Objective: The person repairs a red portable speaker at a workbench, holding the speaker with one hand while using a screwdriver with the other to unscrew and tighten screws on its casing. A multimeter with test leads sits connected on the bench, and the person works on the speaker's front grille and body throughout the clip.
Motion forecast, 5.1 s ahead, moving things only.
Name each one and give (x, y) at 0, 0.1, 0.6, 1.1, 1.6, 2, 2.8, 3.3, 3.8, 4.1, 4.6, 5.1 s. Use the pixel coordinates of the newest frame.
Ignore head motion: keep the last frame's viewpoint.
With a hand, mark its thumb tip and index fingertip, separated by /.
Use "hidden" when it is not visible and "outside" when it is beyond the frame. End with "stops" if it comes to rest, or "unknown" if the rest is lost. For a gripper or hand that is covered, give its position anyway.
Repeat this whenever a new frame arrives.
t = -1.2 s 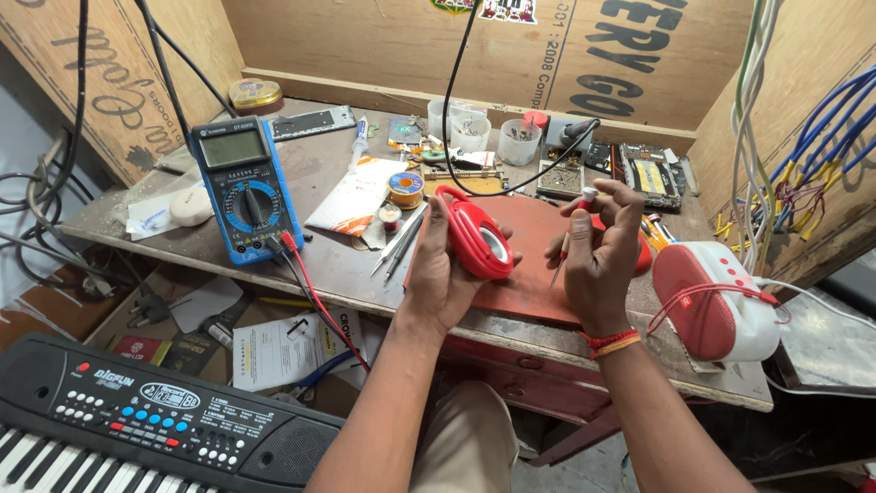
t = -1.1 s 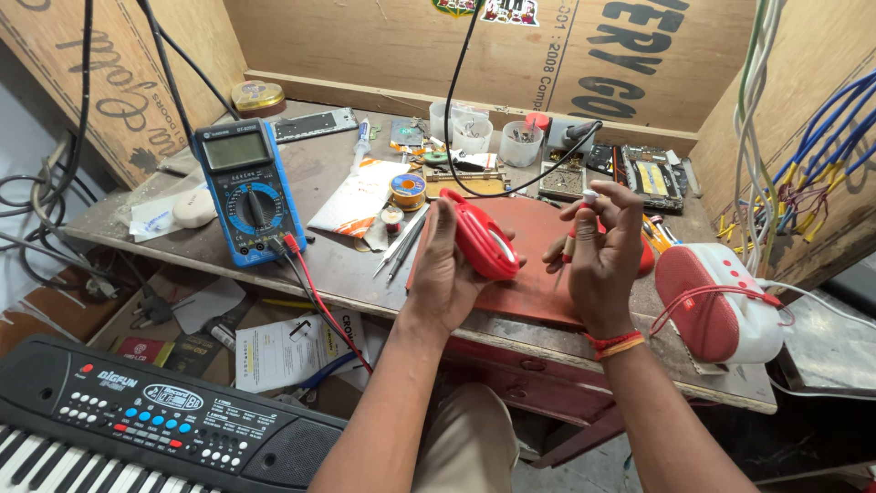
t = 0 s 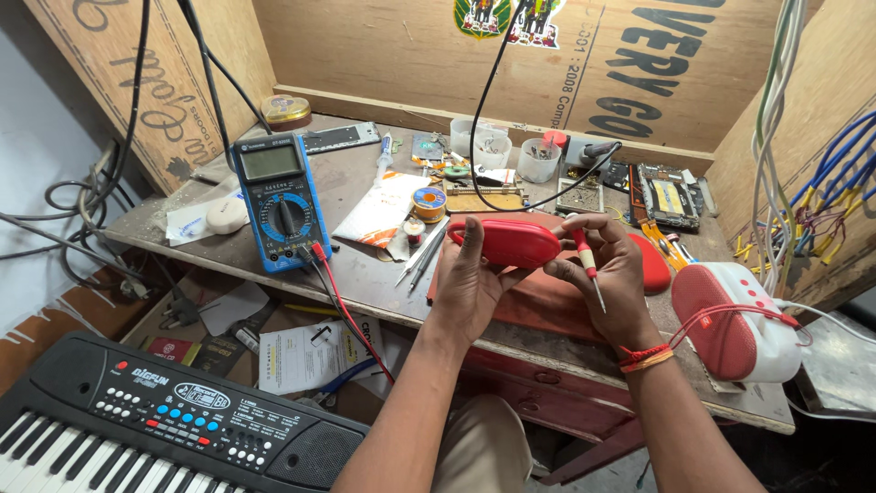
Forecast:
red clip-on portable speaker: (512, 242) (515, 236) (529, 231) (535, 226) (560, 228) (563, 229) (564, 228) (557, 221) (526, 229) (515, 245) (506, 246) (514, 240)
small red and cream screwdriver: (586, 257) (588, 255) (603, 248) (588, 244) (635, 261) (638, 263) (640, 261) (629, 255) (602, 259) (590, 266) stops
left hand: (466, 222)/(507, 218) (462, 222)/(496, 210) (482, 225)/(496, 205) (487, 224)/(505, 206) (521, 240)/(520, 208) (519, 240)/(521, 210) (518, 242)/(524, 214) (513, 238)/(512, 208) (514, 236)/(506, 210) (505, 235)/(499, 212) (495, 248)/(481, 203) (506, 237)/(494, 207)
right hand: (545, 263)/(565, 228) (548, 260)/(566, 227) (574, 232)/(576, 218) (553, 251)/(571, 211) (610, 216)/(574, 222) (611, 217)/(579, 220) (610, 221)/(588, 223) (604, 223)/(583, 219) (558, 254)/(564, 221) (539, 281)/(547, 232) stops

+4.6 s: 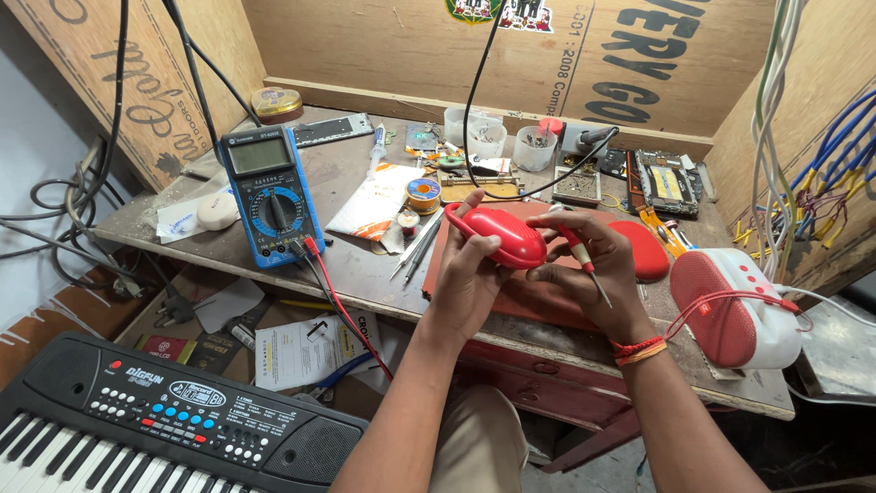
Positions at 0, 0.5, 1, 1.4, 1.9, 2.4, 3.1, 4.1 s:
red clip-on portable speaker: (502, 237) (511, 231) (546, 206) (530, 223) (493, 235) (484, 234) (489, 234) (501, 231)
small red and cream screwdriver: (582, 256) (584, 255) (610, 234) (607, 241) (598, 247) (603, 215) (604, 225) (584, 230)
left hand: (491, 239)/(477, 193) (502, 228)/(490, 197) (501, 223)/(489, 205) (508, 222)/(519, 214) (452, 205)/(499, 203) (438, 204)/(495, 205) (453, 207)/(483, 200) (483, 208)/(502, 201)
right hand: (531, 275)/(540, 220) (533, 269)/(541, 221) (572, 223)/(572, 204) (580, 222)/(569, 208) (563, 234)/(556, 212) (600, 216)/(579, 204) (633, 219)/(615, 216) (574, 230)/(621, 203)

